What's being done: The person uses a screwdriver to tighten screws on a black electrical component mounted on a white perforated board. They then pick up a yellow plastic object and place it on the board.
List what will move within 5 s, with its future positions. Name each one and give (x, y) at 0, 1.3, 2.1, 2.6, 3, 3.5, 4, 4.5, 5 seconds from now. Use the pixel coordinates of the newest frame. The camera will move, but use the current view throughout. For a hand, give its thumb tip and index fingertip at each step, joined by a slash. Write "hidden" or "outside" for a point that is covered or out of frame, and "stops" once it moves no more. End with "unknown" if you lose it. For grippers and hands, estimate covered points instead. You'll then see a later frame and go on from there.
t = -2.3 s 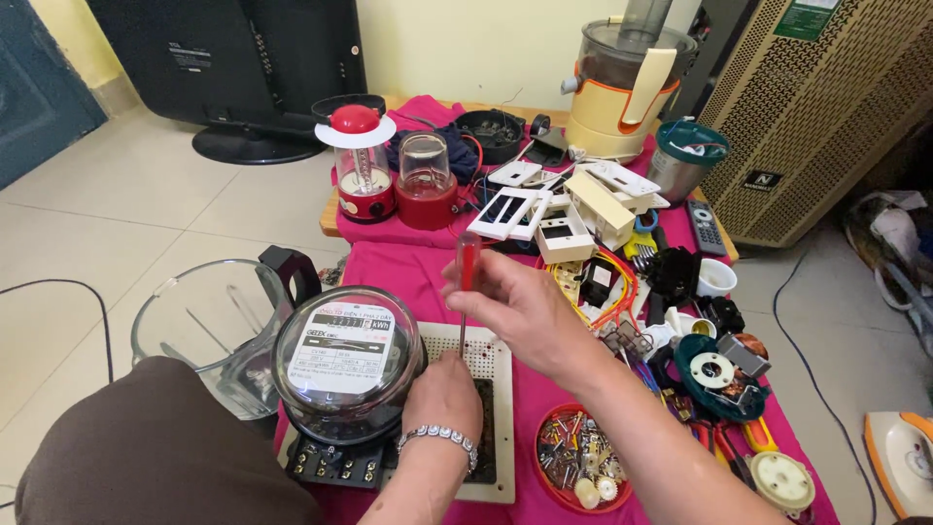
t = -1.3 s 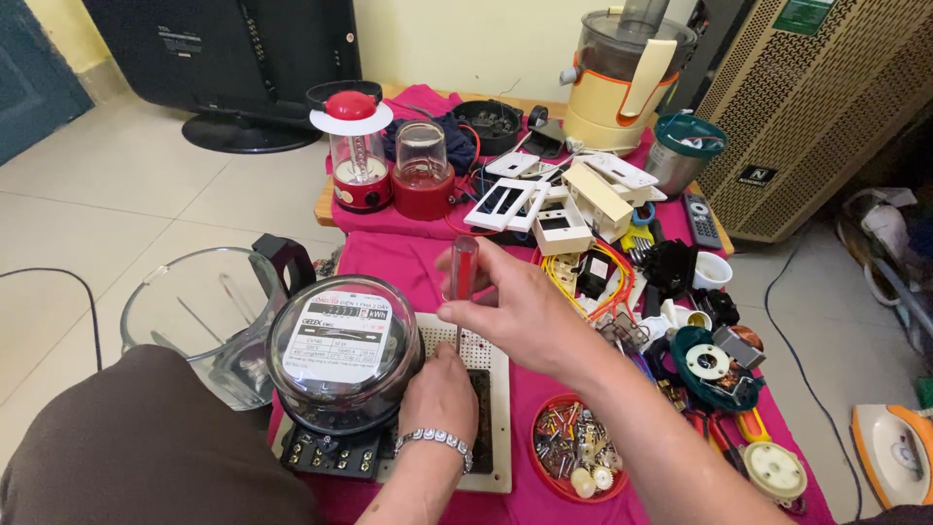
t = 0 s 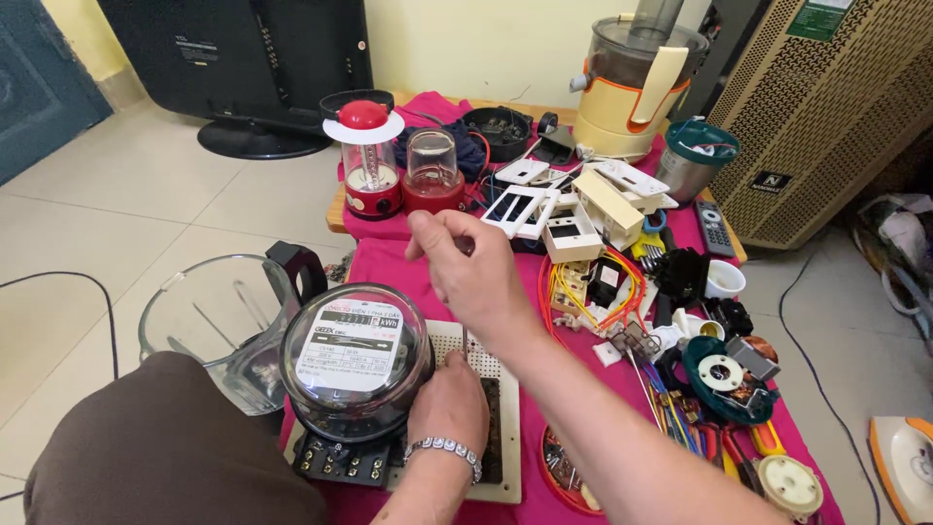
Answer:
right hand: (418, 222)/(415, 262) (420, 274)/(421, 278) (408, 236)/(389, 262) (414, 253)/(399, 245) (434, 202)/(436, 265) (421, 237)/(398, 216) (433, 235)/(428, 286) (415, 249)/(394, 248) (406, 238)/(417, 277)

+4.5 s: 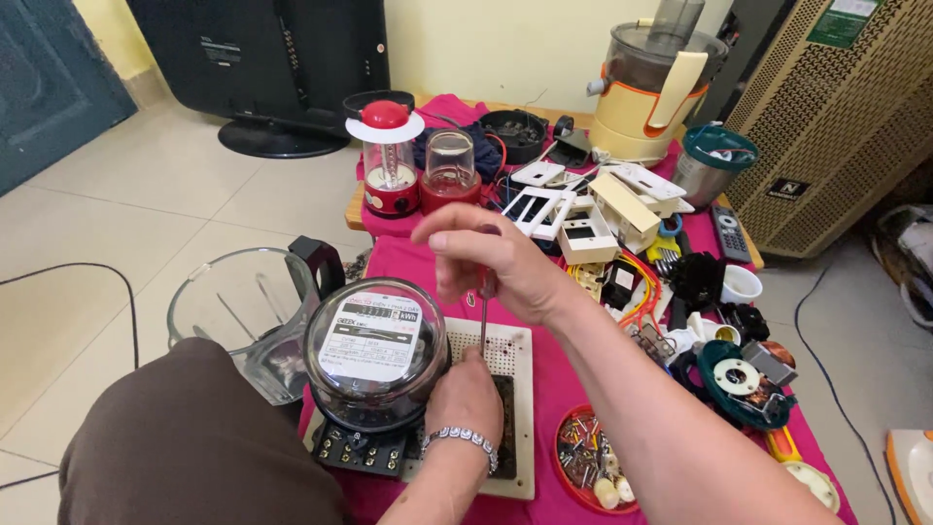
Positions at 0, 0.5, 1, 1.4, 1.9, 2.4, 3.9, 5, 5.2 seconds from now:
right hand: (439, 242)/(417, 241) (430, 231)/(439, 270) (424, 219)/(401, 257) (452, 227)/(442, 265) (429, 235)/(418, 280) (433, 265)/(418, 250) (490, 191)/(469, 266) (451, 229)/(446, 276) (455, 257)/(444, 205)

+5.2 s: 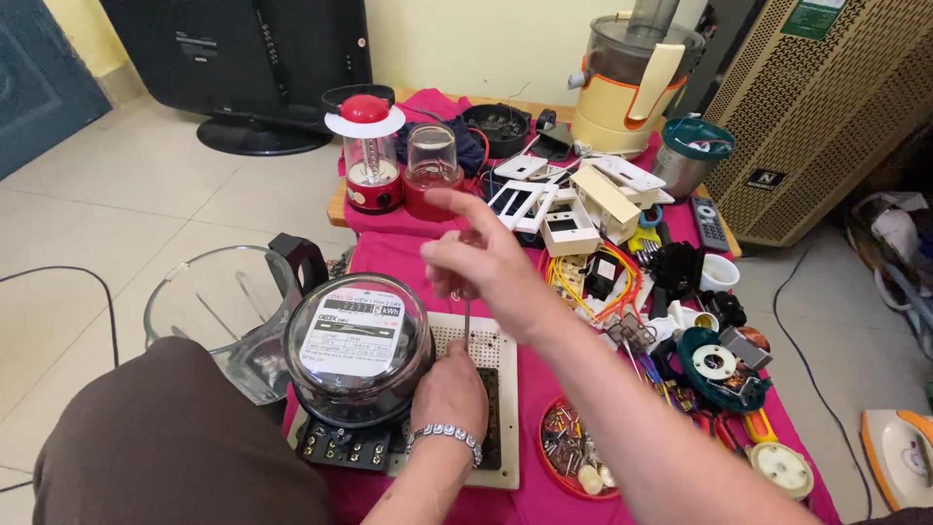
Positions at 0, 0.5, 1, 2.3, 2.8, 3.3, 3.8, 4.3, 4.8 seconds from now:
red-handled screwdriver: (468, 292) (468, 283) (463, 291) (467, 298) (474, 295) (481, 272) (468, 286) (489, 284) (486, 287)
left hand: (462, 364)/(460, 364) (463, 363)/(461, 366) (463, 368)/(460, 363) (467, 365)/(459, 361) (459, 372)/(459, 364) (459, 367)/(458, 365) (460, 368)/(460, 360) (498, 350)/(477, 316) (496, 283)/(484, 255)
right hand: (435, 248)/(425, 197) (424, 217)/(396, 249) (412, 264)/(411, 222) (426, 240)/(423, 286) (429, 268)/(409, 204) (451, 213)/(436, 243) (423, 212)/(399, 240) (456, 214)/(448, 245) (415, 235)/(434, 211)

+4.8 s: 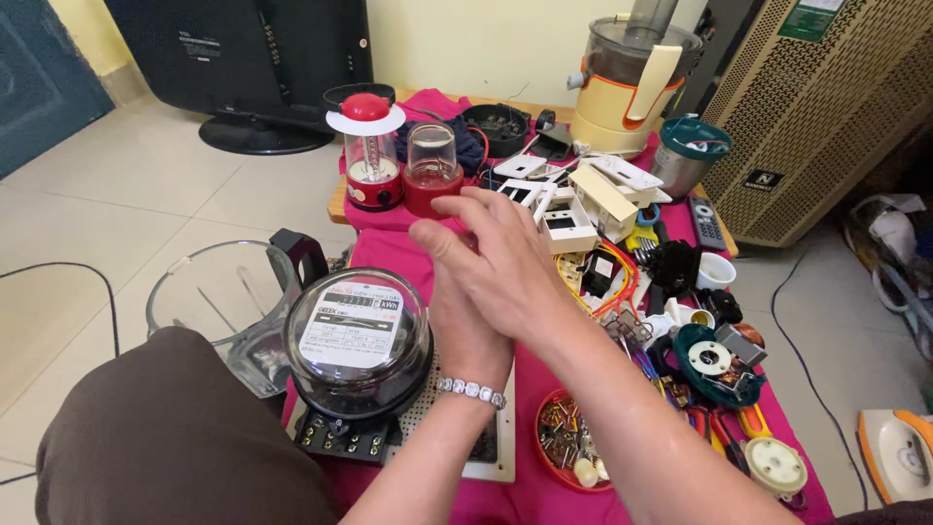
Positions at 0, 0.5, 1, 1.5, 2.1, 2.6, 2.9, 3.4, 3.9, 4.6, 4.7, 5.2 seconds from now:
left hand: (496, 275)/(484, 248) (473, 243)/(465, 246) (481, 235)/(471, 238) (485, 240)/(472, 243) (486, 231)/(469, 232) (499, 246)/(480, 247) (490, 222)/(459, 229) (512, 246)/(483, 248) (536, 259)/(507, 255) (498, 238)/(475, 230) (494, 237)/(471, 230) (496, 247)/(478, 237)
right hand: (418, 224)/(436, 204) (472, 266)/(444, 226) (466, 271)/(442, 219) (450, 271)/(433, 230) (454, 261)/(453, 227) (464, 255)/(458, 221) (463, 263)/(452, 231) (462, 267)/(453, 230) (469, 254)/(463, 219) (461, 275)/(456, 235) (465, 272)/(454, 234) (475, 280)/(455, 238)

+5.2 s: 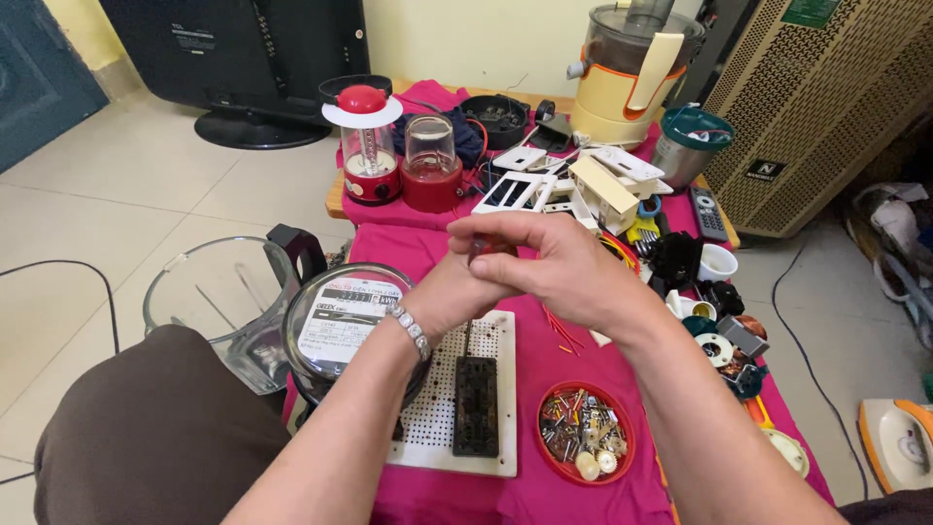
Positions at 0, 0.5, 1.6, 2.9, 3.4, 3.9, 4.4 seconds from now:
red-handled screwdriver: (477, 289) (478, 284) (468, 274) (496, 277) (543, 260) (602, 356) (580, 362)
left hand: (496, 240)/(477, 230) (507, 239)/(489, 226) (513, 242)/(498, 253) (537, 314)/(506, 285) (482, 418)/(470, 365) (462, 425)/(463, 368) (494, 434)/(453, 383)
right hand: (474, 275)/(453, 232) (466, 260)/(469, 224) (462, 262)/(460, 226) (491, 257)/(490, 229) (595, 215)/(591, 191) (638, 377)/(643, 364) (623, 388)/(621, 381)

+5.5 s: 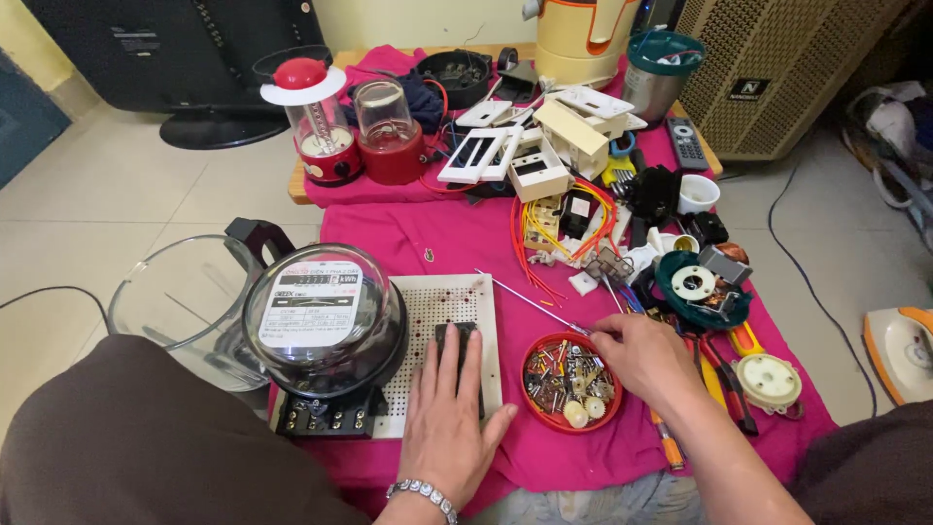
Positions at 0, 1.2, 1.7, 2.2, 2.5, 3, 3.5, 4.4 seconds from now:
yellow plastic socket cover: (542, 226) (542, 226) (534, 223) (549, 221) (557, 247) (471, 361) (455, 387) (452, 379)
left hand: (509, 407)/(472, 334) (513, 390)/(463, 325) (515, 390)/(464, 330) (519, 389)/(465, 330) (516, 393)/(464, 330) (465, 374)/(453, 343) (461, 399)/(442, 362) (447, 392)/(430, 352)
right hand: (598, 338)/(604, 332) (588, 306)/(591, 307) (529, 247)/(536, 243) (580, 200)/(575, 204) (617, 235)/(599, 229) (528, 388)/(523, 366) (492, 398)/(496, 363) (471, 398)/(488, 360)

